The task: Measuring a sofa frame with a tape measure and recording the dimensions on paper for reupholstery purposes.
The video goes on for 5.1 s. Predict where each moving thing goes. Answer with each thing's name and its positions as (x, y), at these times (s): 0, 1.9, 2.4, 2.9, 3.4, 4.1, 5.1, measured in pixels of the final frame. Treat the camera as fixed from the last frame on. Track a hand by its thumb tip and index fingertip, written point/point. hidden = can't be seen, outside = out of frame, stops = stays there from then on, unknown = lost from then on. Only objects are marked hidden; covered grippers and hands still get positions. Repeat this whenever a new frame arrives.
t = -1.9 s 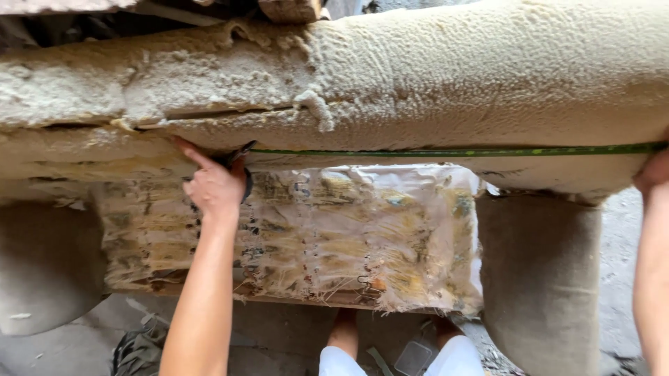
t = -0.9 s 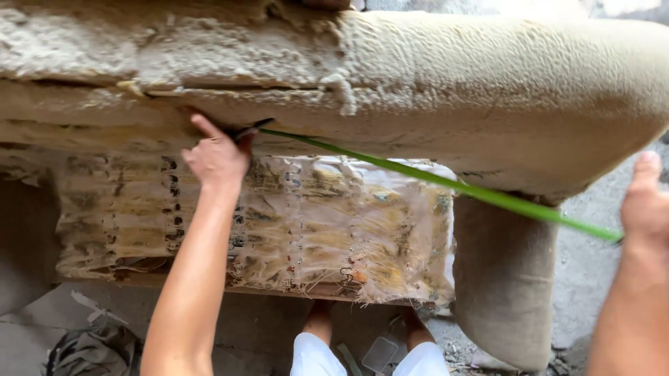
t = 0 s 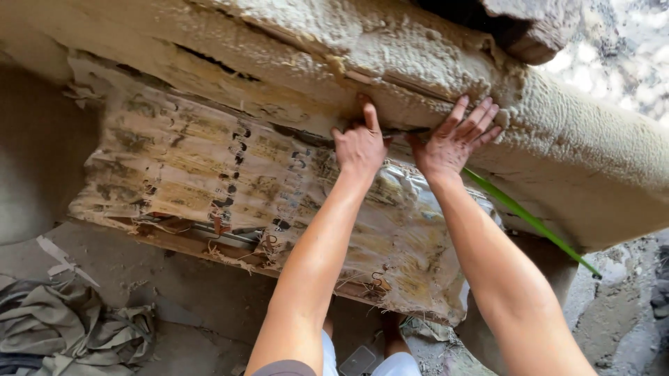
black tape measure with green blade: (385, 146) outside outside outside outside outside outside
black pen: (402, 132) outside outside outside outside outside outside
left hand: (393, 139)/(361, 98) outside outside outside outside outside outside

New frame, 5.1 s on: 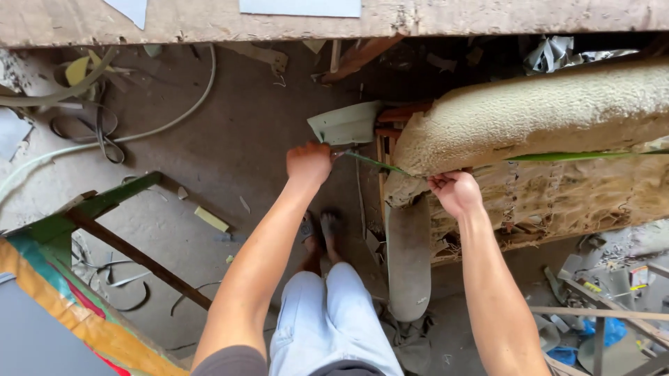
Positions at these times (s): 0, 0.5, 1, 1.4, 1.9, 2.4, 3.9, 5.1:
black tape measure with green blade: (326, 159) (340, 133) hidden hidden hidden hidden (394, 131) (354, 145)
black pen: (341, 154) (358, 129) hidden hidden hidden hidden (405, 111) (366, 120)
left hand: (336, 155)/(323, 157) (343, 132)/(338, 142) (350, 149)/(351, 156) (351, 155)/(352, 161) (357, 144)/(359, 150) (379, 126)/(383, 133) (389, 128)/(390, 133) (352, 129)/(345, 139)
right hand: (446, 171)/(443, 171) (447, 166)/(442, 160) (447, 162)/(439, 153) (451, 162)/(444, 154) (456, 161)/(449, 155) (458, 155)/(452, 150) (468, 145)/(462, 148) (475, 158)/(473, 153)

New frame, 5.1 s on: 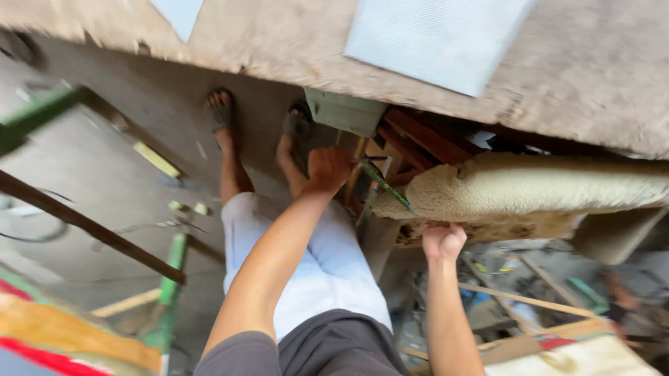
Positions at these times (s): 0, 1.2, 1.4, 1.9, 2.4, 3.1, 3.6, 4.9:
black tape measure with green blade: (345, 170) outside outside (238, 354) outside outside (261, 355) (318, 361)
black pen: (368, 159) (418, 353) outside (331, 335) (305, 339) (245, 292) (364, 298) (413, 328)
left hand: (351, 164)/(340, 171) outside outside (303, 353)/(284, 352) (280, 375)/(308, 325) (229, 347)/(251, 281) (334, 356)/(351, 288) (380, 374)/(366, 343)
right hand: (453, 217)/(451, 209) (577, 318)/(584, 317) (628, 347)/(636, 345) (556, 300)/(555, 312) (518, 296)/(514, 299) (512, 285)/(502, 288) (420, 250)/(417, 250) (465, 275)/(444, 278)

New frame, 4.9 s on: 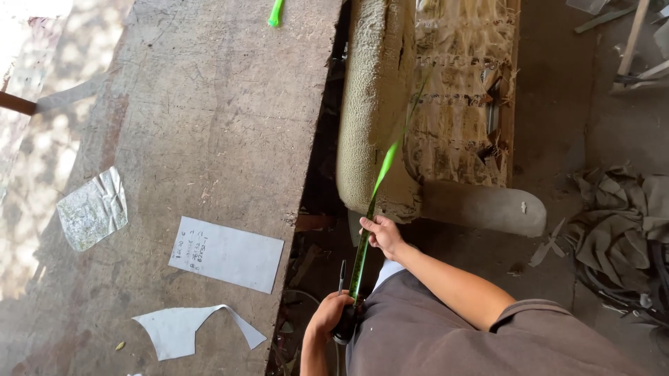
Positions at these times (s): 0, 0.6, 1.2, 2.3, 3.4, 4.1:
black tape measure with green blade: (344, 325) (353, 326) (359, 309) (363, 286) (283, 319) (256, 318)
black pen: (342, 278) (350, 277) (343, 265) (335, 256) (250, 305) (244, 301)
left hand: (352, 300)/(354, 297) (358, 303)/(355, 305) (355, 292)/(356, 285) (347, 276)/(336, 269) (255, 313)/(243, 316) (230, 288)/(245, 278)
right hand: (360, 221)/(366, 229) (354, 237)/(361, 242) (351, 254)/(355, 256) (348, 264)/(353, 269) (264, 246)/(250, 228) (228, 235)/(216, 220)

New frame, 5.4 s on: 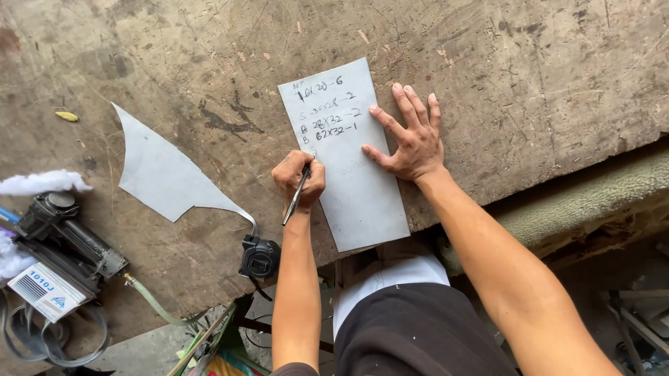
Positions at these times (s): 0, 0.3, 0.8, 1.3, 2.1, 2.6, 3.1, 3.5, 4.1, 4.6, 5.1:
black pen: (296, 194) (295, 193) (292, 195) (290, 198) (297, 186) (270, 174) (278, 169) (270, 176) (258, 167) (267, 188) (300, 189)
left hand: (308, 161)/(311, 166) (307, 159)/(311, 161) (305, 162)/(309, 164) (304, 163)/(308, 166) (298, 153)/(297, 149) (301, 147)/(305, 152) (303, 147)/(308, 154) (296, 150)/(302, 153) (249, 141)/(245, 138) (272, 153)/(272, 151) (314, 158)/(316, 160)
right hand: (363, 148)/(372, 109) (364, 147)/(373, 109) (364, 148)/(373, 109) (363, 147)/(373, 108) (362, 147)/(373, 108) (363, 146)/(372, 107) (363, 146)/(373, 107) (364, 146)/(373, 106) (372, 135)/(380, 98) (365, 143)/(377, 104) (365, 143)/(373, 106)

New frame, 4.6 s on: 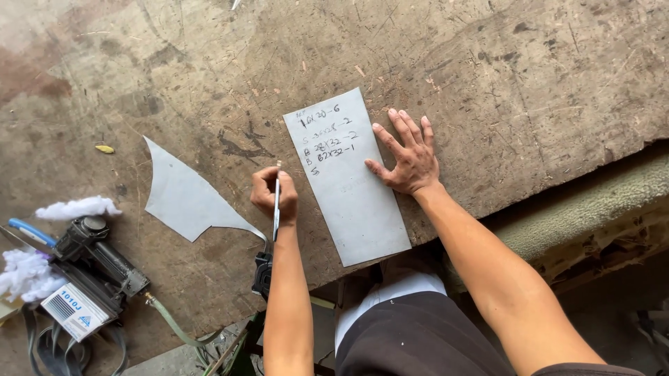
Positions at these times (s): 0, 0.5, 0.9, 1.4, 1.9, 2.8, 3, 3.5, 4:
black pen: (277, 205) (308, 205) (306, 208) (307, 204) (295, 194) (303, 184) (301, 186) (301, 187) (293, 194)
left hand: (282, 173)/(281, 171) (319, 176)/(322, 178) (317, 177)/(320, 179) (322, 174)/(325, 174) (319, 170)/(320, 167) (325, 169)/(330, 169) (326, 168)/(331, 169) (323, 168)/(328, 167) (299, 161)/(300, 156)

